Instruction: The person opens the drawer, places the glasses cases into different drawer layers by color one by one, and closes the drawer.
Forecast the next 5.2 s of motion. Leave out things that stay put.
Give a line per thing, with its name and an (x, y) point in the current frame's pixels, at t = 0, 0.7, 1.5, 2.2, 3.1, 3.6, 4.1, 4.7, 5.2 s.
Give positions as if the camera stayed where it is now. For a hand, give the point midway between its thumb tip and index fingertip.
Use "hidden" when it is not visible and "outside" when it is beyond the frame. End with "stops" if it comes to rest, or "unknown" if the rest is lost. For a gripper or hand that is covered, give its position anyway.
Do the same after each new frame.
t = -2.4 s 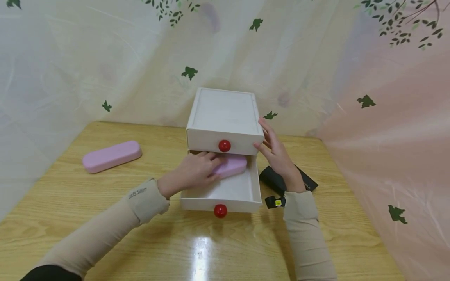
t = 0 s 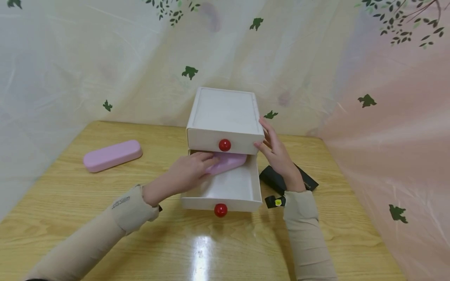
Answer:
pink glasses case: (112, 155) (112, 155) (112, 155) (115, 155) (117, 154) (118, 154) (121, 159) (127, 168) (127, 169)
left hand: (215, 169) (185, 157) (152, 151) (136, 150) (122, 151) (120, 153) (123, 158) (129, 168) (128, 170)

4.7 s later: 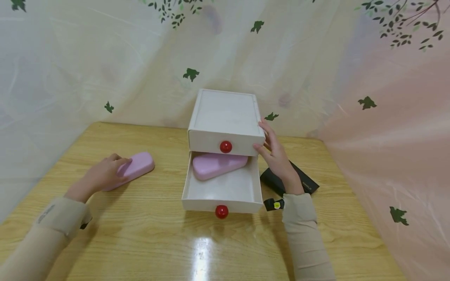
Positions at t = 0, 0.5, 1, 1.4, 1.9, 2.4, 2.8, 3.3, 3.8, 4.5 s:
pink glasses case: (129, 169) (129, 170) (129, 170) (129, 170) (135, 169) (144, 167) (150, 168) (158, 168) (175, 170) (203, 173)
left hand: (130, 169) (129, 171) (128, 172) (129, 171) (133, 172) (142, 173) (147, 173) (155, 174) (173, 175) (198, 178)

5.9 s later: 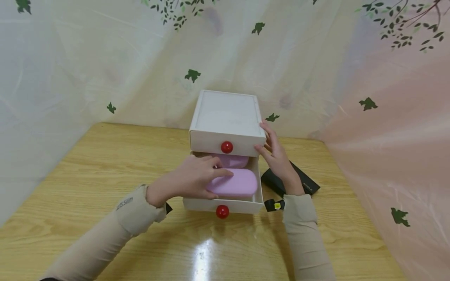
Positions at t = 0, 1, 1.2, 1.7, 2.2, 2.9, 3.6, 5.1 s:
left hand: (224, 188) (226, 185) (227, 182) (227, 179) (226, 183) (227, 186) (226, 181) (219, 198)

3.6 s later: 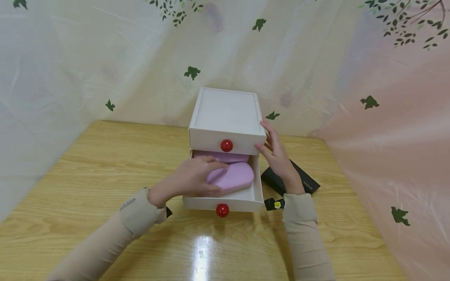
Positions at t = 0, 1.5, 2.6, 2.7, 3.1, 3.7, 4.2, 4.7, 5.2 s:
white drawer with red knob: (223, 202) (223, 202) (223, 202) (223, 202) (223, 202) (223, 202) (223, 200) (221, 195) (222, 184)
left hand: (226, 180) (219, 197) (225, 225) (225, 225) (222, 222) (223, 221) (223, 218) (222, 211) (223, 199)

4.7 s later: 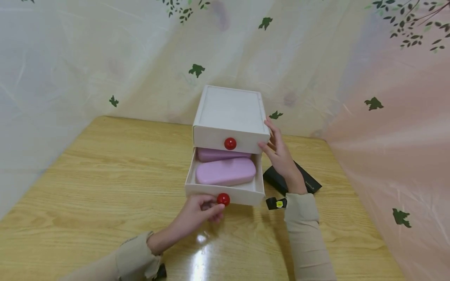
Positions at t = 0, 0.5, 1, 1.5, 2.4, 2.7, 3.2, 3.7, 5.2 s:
white drawer with red knob: (224, 193) (225, 182) (226, 174) (227, 168) (227, 161) (227, 160) stops
left hand: (225, 209) (226, 197) (227, 186) (229, 179) (229, 170) (229, 169) (229, 167) (229, 168) (210, 146)

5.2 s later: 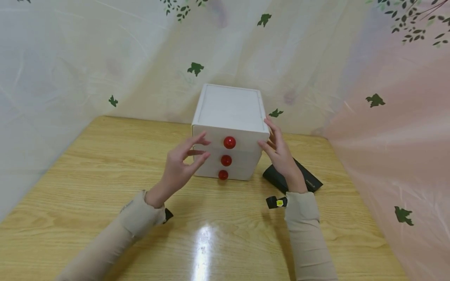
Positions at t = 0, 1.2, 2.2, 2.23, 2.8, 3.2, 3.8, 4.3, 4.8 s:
left hand: (208, 145) (208, 121) (207, 123) (207, 124) (207, 123) (205, 123) stops

